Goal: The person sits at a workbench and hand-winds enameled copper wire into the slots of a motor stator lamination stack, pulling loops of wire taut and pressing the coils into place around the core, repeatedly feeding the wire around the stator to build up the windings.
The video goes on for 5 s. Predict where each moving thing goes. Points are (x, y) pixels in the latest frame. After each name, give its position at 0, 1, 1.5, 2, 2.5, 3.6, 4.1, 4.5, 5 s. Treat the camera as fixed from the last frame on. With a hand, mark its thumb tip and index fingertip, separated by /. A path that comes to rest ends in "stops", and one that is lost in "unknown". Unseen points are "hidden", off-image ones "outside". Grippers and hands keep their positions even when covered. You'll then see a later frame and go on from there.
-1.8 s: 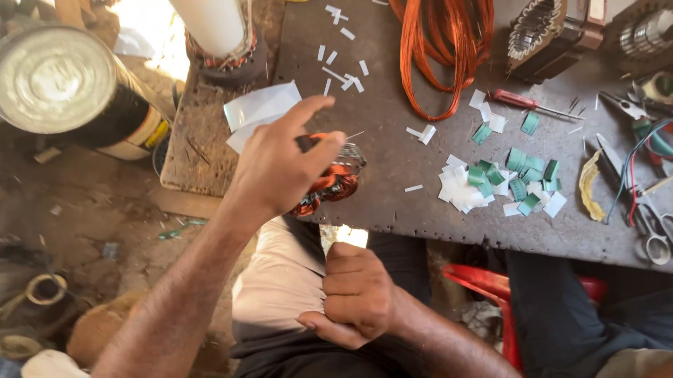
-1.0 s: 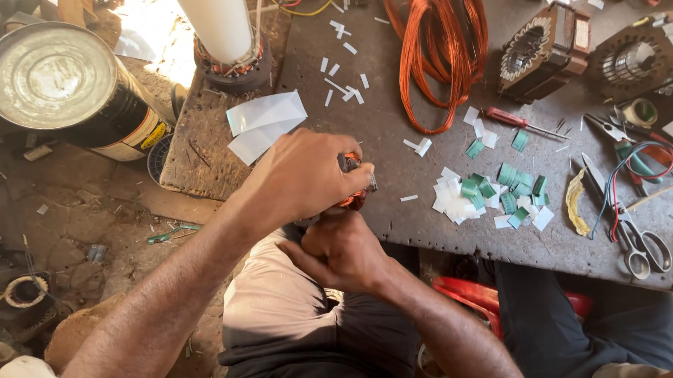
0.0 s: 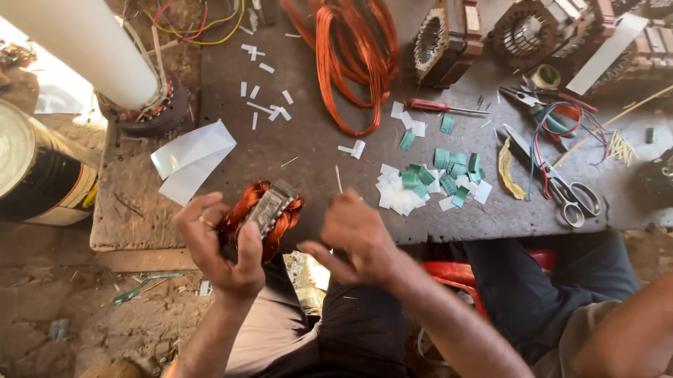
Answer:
motor stator with copper windings: (265, 215) (260, 240) (260, 240) (260, 240) (260, 240) (260, 240) (260, 240) (262, 222) (265, 222)
loop of copper wire: hidden (408, 181) (360, 305) (333, 338) (354, 340) (310, 308) (372, 281) (374, 243) (366, 244)
small screwdriver with bright red handle: (340, 184) (327, 197) stops
left hand: (244, 226)/(221, 198) (251, 280)/(270, 213) (319, 317)/(335, 326) (246, 340)/(243, 350) (244, 350)/(247, 363) (259, 288)/(277, 311) (182, 182)/(192, 189) (242, 217)/(258, 201) (243, 207)/(247, 201)
right hand: (308, 245)/(336, 251) (499, 110)/(471, 127) (389, 287)/(373, 278) (400, 346)/(407, 343) (469, 312)/(459, 337) (311, 336)/(313, 320) (367, 302)/(374, 293) (289, 235)/(295, 223) (287, 237)/(293, 229)

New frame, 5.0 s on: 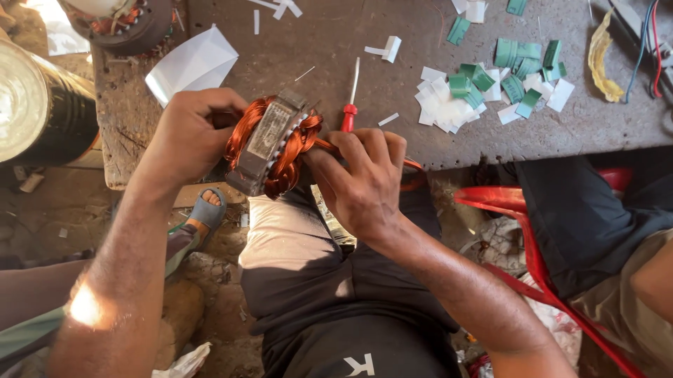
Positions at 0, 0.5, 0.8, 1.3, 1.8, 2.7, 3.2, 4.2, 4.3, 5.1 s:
motor stator with copper windings: (271, 144) (280, 145) (274, 143) (271, 144) (254, 142) (254, 142) (276, 148) (273, 152) (272, 153) (270, 145)
loop of copper wire: (405, 168) (397, 173) (395, 173) (349, 170) (356, 165) (356, 165) (368, 148) (368, 159) (366, 157) (362, 165)
left hand: (258, 133)/(262, 126) (262, 124)/(256, 124) (259, 124)/(258, 126) (261, 128)/(264, 128) (323, 251)/(313, 246) (227, 228)/(235, 227) (240, 138)/(237, 109) (261, 142)/(257, 129) (259, 140)/(259, 132) (124, 77)/(133, 71)
right hand: (309, 164)/(314, 155) (307, 164)/(311, 154) (307, 166)/(306, 153) (420, 143)/(429, 122) (424, 205)/(429, 191) (349, 216)/(357, 211) (314, 170)/(316, 162) (326, 181)/(316, 159) (327, 185)/(312, 159) (258, 203)/(266, 182)

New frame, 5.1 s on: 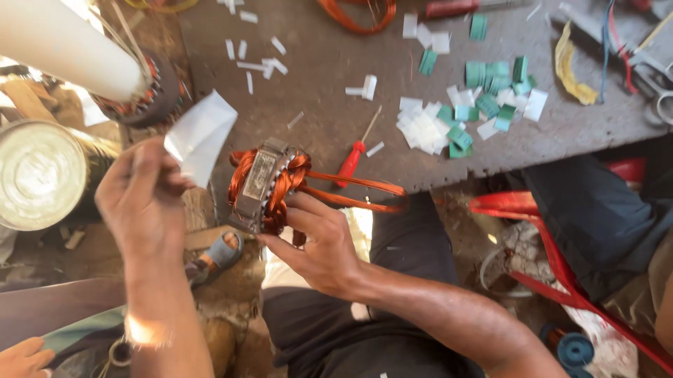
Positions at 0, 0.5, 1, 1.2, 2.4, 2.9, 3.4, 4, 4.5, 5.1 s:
motor stator with copper windings: (267, 186) (271, 186) (281, 178) (280, 176) (282, 179) (278, 178) (281, 177) (274, 181) (279, 181) (290, 183)
loop of copper wire: (352, 191) (319, 206) (321, 212) (318, 206) (323, 201) (323, 207) (325, 209) (341, 213) (343, 235) (355, 201)
left hand: (150, 147)/(157, 141) (231, 173)/(236, 156) (233, 190)/(240, 173) (254, 194)/(260, 181) (254, 192)/(269, 171) (260, 196)/(264, 163) (269, 180)/(270, 156) (255, 168)/(267, 157) (260, 169)/(268, 159) (362, 260)/(363, 240)
right hand: (264, 236)/(270, 217) (322, 187)/(315, 176) (324, 202)/(313, 183) (321, 201)/(311, 180) (320, 196)/(313, 182) (326, 207)/(304, 185) (325, 210)/(304, 185) (358, 227)/(351, 212) (389, 150)/(408, 121) (384, 258)/(380, 241)

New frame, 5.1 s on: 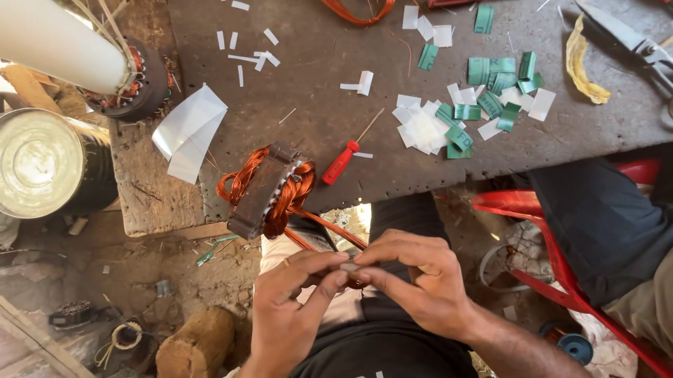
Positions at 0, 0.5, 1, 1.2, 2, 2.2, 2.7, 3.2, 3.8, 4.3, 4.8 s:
motor stator with copper windings: (268, 191) (268, 191) (268, 191) (268, 191) (271, 193) (270, 191) (270, 191) (283, 181) (265, 160) (253, 189) (253, 185)
loop of copper wire: (321, 233) (321, 233) (321, 233) (321, 233) (325, 227) (327, 228) (321, 226) (330, 239) (344, 221) (367, 195) (362, 197)
small insulation paper piece: (349, 268) (346, 282) hidden hidden hidden hidden hidden hidden hidden hidden hidden
left hand: (342, 276)/(343, 256) (339, 284)/(334, 275) (158, 214)/(154, 210) (181, 196)/(178, 194) (249, 181)/(255, 167) (253, 178)/(259, 162) (255, 178)/(262, 162) (312, 143)/(275, 127) (252, 126)/(236, 104) (153, 133)/(180, 122) (260, 168)/(276, 146)
right hand: (363, 276)/(359, 261) (356, 294)/(353, 279) (301, 209)/(303, 200) (304, 212)/(306, 204) (303, 212)/(301, 202) (303, 213)/(301, 201) (297, 230)/(293, 201) (358, 251)/(342, 253) (416, 257)/(404, 244) (444, 206)/(445, 199) (437, 204)/(437, 198)

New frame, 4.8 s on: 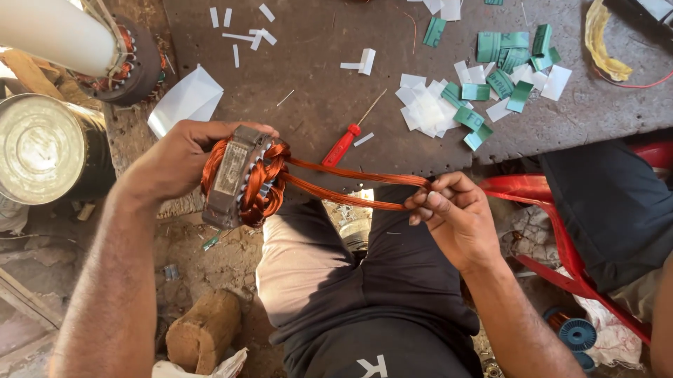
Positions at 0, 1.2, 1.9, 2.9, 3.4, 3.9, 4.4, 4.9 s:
motor stator with copper windings: (244, 175) (225, 162) (225, 162) (254, 179) (262, 181) (253, 184) stops
loop of copper wire: (355, 187) (338, 196) (372, 125) (312, 181) (316, 182) (314, 179) (310, 171) (308, 167)
left hand: (251, 158)/(267, 135) (449, 147)/(415, 145) (378, 47)/(353, 62) (247, 179)/(254, 174) (255, 179)/(259, 166) (248, 176)/(253, 170) (232, 164)/(244, 154) (204, 172)/(213, 163)
right hand: (436, 194)/(437, 189) (402, 213)/(369, 202) (336, 144)/(322, 133) (294, 204)/(277, 190) (293, 202)/(282, 185) (292, 202)/(292, 190) (286, 200)/(285, 187) (285, 198)/(283, 185)

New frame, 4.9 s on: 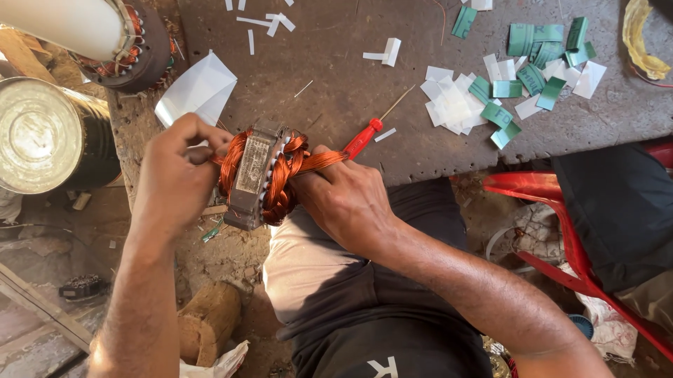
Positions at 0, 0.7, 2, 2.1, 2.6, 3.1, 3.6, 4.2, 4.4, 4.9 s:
loop of copper wire: (322, 160) (319, 156) (314, 153) (313, 154) (310, 149) (314, 148) (317, 156) (312, 150) (303, 174) (313, 220)
left hand: (211, 161)/(222, 151) (241, 164)/(247, 150) (220, 184)/(245, 140) (227, 181)/(243, 145) (232, 183)/(244, 151) (227, 185)/(246, 148) (234, 183)/(246, 149) (236, 177)/(232, 145) (225, 174)/(209, 143) (235, 184)/(244, 162)
right hand: (297, 191)/(296, 178) (316, 179)/(314, 175) (307, 175)/(299, 159) (310, 176)/(296, 160) (311, 177)/(307, 166) (297, 171)/(303, 159) (301, 177)/(303, 159) (305, 186)/(284, 179) (318, 162)/(318, 146) (314, 189)/(310, 168)

